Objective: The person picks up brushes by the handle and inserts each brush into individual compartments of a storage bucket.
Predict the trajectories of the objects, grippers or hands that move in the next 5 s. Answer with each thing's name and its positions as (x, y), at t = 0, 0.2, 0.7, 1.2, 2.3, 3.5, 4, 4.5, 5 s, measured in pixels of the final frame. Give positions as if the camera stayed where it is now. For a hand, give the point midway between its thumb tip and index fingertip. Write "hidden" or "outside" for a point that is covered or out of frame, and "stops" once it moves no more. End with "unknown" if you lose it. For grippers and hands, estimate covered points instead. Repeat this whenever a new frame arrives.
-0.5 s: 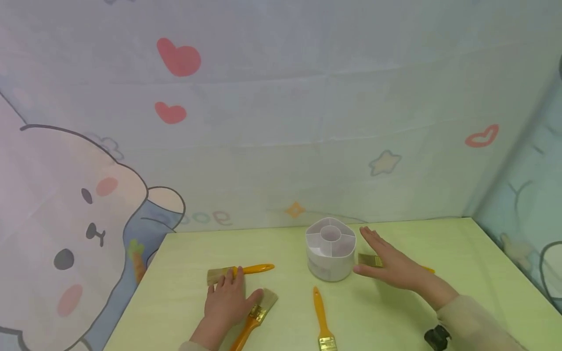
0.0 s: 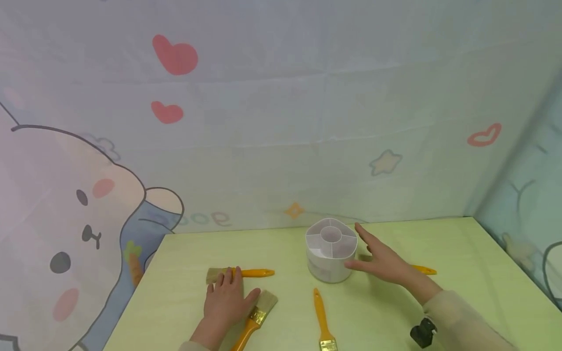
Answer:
yellow-handled paintbrush: (240, 274) (240, 274) (240, 273) (239, 272) (240, 268) (241, 270) (240, 269) (246, 268) (253, 268)

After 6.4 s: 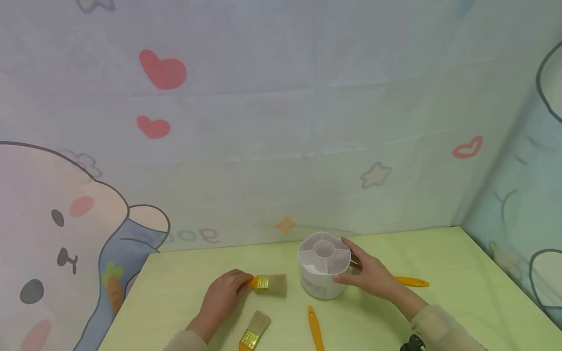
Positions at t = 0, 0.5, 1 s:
yellow-handled paintbrush: (253, 283) (263, 267) (280, 249)
left hand: (252, 276) (261, 263) (278, 245)

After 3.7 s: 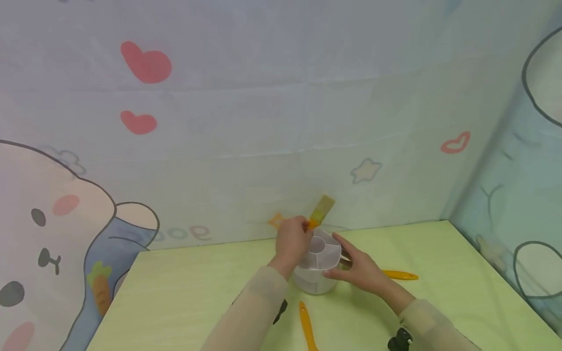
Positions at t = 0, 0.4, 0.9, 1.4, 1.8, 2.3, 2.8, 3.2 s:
left hand: (307, 227) (306, 227) (307, 227) (305, 222) (299, 217) (282, 223) (262, 249) (248, 276)

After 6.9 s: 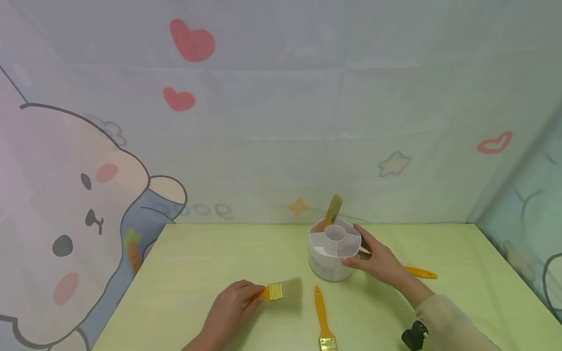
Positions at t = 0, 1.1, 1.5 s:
yellow-handled paintbrush: (265, 293) (316, 217) (330, 198)
left hand: (264, 287) (312, 218) (325, 199)

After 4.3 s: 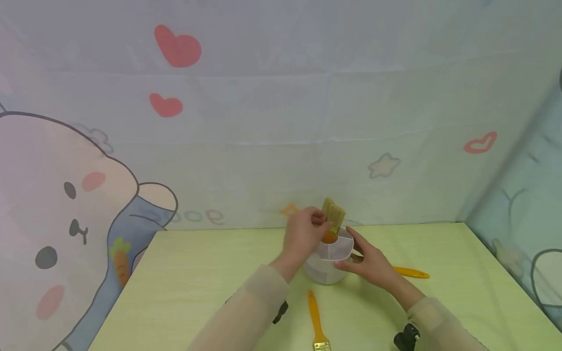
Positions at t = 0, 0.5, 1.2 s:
left hand: (324, 217) (310, 222) (300, 244)

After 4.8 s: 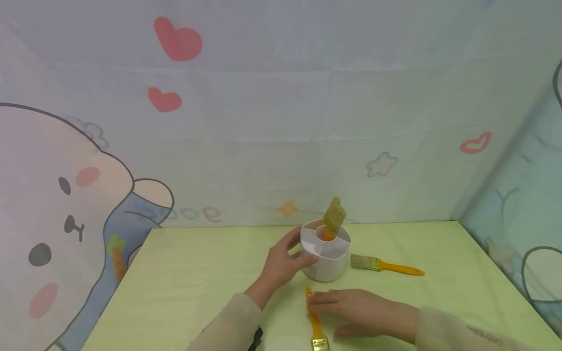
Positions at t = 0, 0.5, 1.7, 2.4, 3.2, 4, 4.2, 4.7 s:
yellow-handled paintbrush: (317, 330) (317, 331) (316, 333) (310, 330) (329, 314) (339, 255) (334, 242) (327, 236)
right hand: (318, 312) (312, 315) (309, 320) (310, 317) (328, 305) (335, 253) (330, 242) (322, 236)

